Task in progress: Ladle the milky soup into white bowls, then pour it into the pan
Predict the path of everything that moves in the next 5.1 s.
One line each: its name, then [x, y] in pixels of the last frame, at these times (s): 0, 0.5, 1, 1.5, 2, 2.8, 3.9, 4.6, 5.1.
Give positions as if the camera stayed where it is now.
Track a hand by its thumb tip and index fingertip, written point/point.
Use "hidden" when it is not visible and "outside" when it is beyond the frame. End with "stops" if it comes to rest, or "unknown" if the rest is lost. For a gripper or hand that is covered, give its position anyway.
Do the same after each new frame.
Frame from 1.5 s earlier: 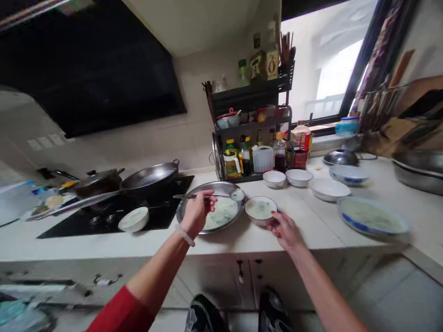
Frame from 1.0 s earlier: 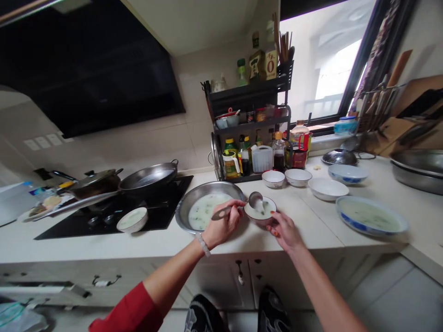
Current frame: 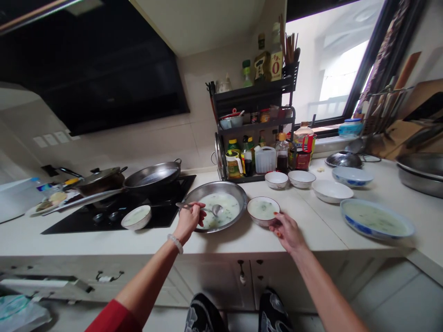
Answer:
metal ladle: [201, 208] [197, 206] [199, 205] [198, 202] [218, 195] [227, 197] [194, 205] [197, 204] [218, 195]
left hand: [201, 207]/[204, 207] [193, 204]/[197, 203] [192, 204]/[197, 202] [193, 202]/[197, 198] [213, 194]/[217, 191] [220, 196]/[226, 196] [189, 203]/[194, 201] [192, 202]/[196, 200] [213, 193]/[217, 191]

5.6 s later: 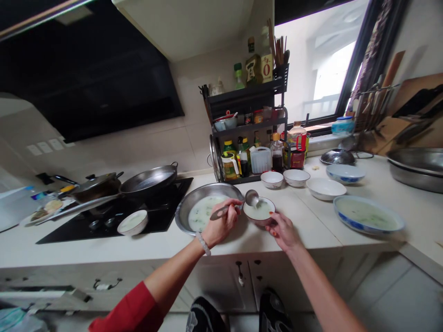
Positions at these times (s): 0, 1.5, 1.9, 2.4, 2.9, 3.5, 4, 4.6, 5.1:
metal ladle: [237, 205] [187, 210] [188, 209] [196, 203] [198, 204] [209, 199] [229, 200] [235, 204] [197, 203]
left hand: [237, 208]/[242, 207] [186, 208]/[191, 206] [184, 207]/[189, 205] [189, 204]/[194, 199] [193, 203]/[197, 199] [203, 197]/[207, 194] [222, 197]/[228, 196] [232, 204]/[236, 204] [193, 203]/[198, 201]

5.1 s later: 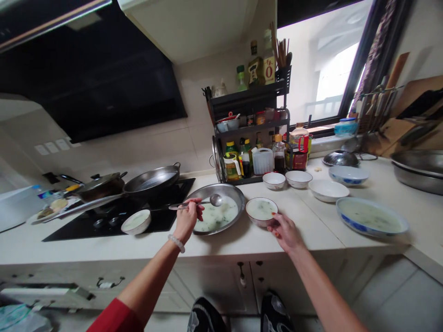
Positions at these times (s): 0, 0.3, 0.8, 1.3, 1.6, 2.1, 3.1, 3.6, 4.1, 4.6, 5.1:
metal ladle: [199, 203] [200, 211] [190, 207] [188, 206] [190, 207] [192, 207] [195, 205] [218, 198] [241, 211] [209, 199] [205, 209]
left hand: [196, 203]/[201, 201] [200, 211]/[203, 210] [187, 207]/[192, 204] [187, 205]/[191, 203] [186, 206]/[190, 203] [188, 206]/[191, 203] [190, 204]/[194, 201] [211, 198]/[216, 195] [239, 213]/[247, 214] [203, 201]/[206, 197] [204, 209]/[207, 209]

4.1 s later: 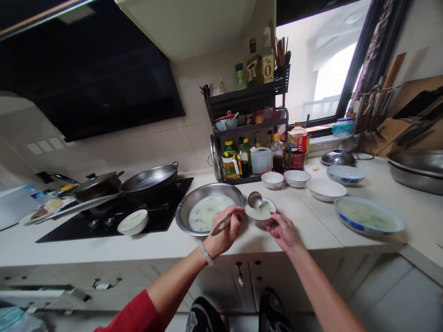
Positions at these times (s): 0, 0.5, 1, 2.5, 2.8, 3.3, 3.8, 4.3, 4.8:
metal ladle: [239, 211] [207, 199] [203, 208] [199, 204] [210, 199] [240, 209] [201, 209] [180, 222] [175, 225]
left hand: [237, 213]/[245, 214] [201, 201]/[204, 196] [202, 209]/[205, 209] [194, 204]/[198, 201] [205, 198]/[210, 196] [238, 212]/[248, 212] [194, 211]/[203, 208] [174, 222]/[182, 220] [168, 225]/[178, 222]

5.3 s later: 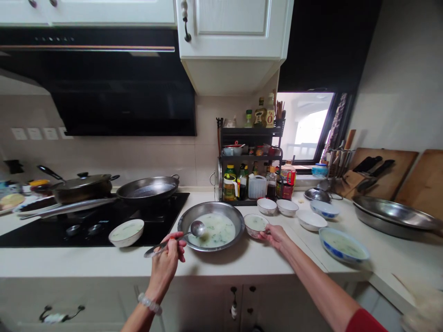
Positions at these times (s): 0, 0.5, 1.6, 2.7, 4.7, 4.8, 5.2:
metal ladle: [179, 238] [180, 237] [204, 239] [230, 242] [232, 245] stops
white bowl with dark rim: [256, 226] [251, 217] [246, 207] stops
white bowl with red outside: [267, 206] [267, 206] [267, 206] [266, 206] outside outside [169, 293]
left hand: [176, 236]/[182, 235] [176, 236]/[181, 235] [204, 236]/[207, 240] [241, 254]/[238, 244] outside/[210, 325] outside/[201, 324] [158, 299]/[160, 279]
right hand: [262, 228]/[263, 222] [258, 211]/[257, 213] [253, 205]/[254, 206] [269, 206]/[269, 206] unknown

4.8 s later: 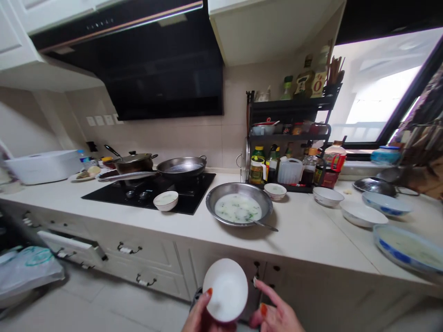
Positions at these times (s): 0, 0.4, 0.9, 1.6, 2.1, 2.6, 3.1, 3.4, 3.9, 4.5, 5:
metal ladle: [259, 223] [259, 223] [257, 199] [249, 200] [247, 203] [254, 200] [245, 206] [252, 210] [242, 200] [249, 200] [253, 196]
white bowl with red outside: [225, 291] [200, 250] [188, 227] [194, 213] stops
left hand: [213, 286]/[227, 281] [192, 253]/[193, 239] [178, 221]/[180, 217] [181, 208]/[192, 205] stops
right hand: [263, 298]/[256, 275] [264, 237]/[274, 216] [260, 194]/[258, 196] [256, 202]/[253, 200] [251, 199]/[251, 201] [260, 194]/[262, 196] [256, 213]/[247, 215] [267, 221]/[254, 228] [252, 208]/[242, 212] [256, 195]/[257, 195] [263, 189]/[265, 190]

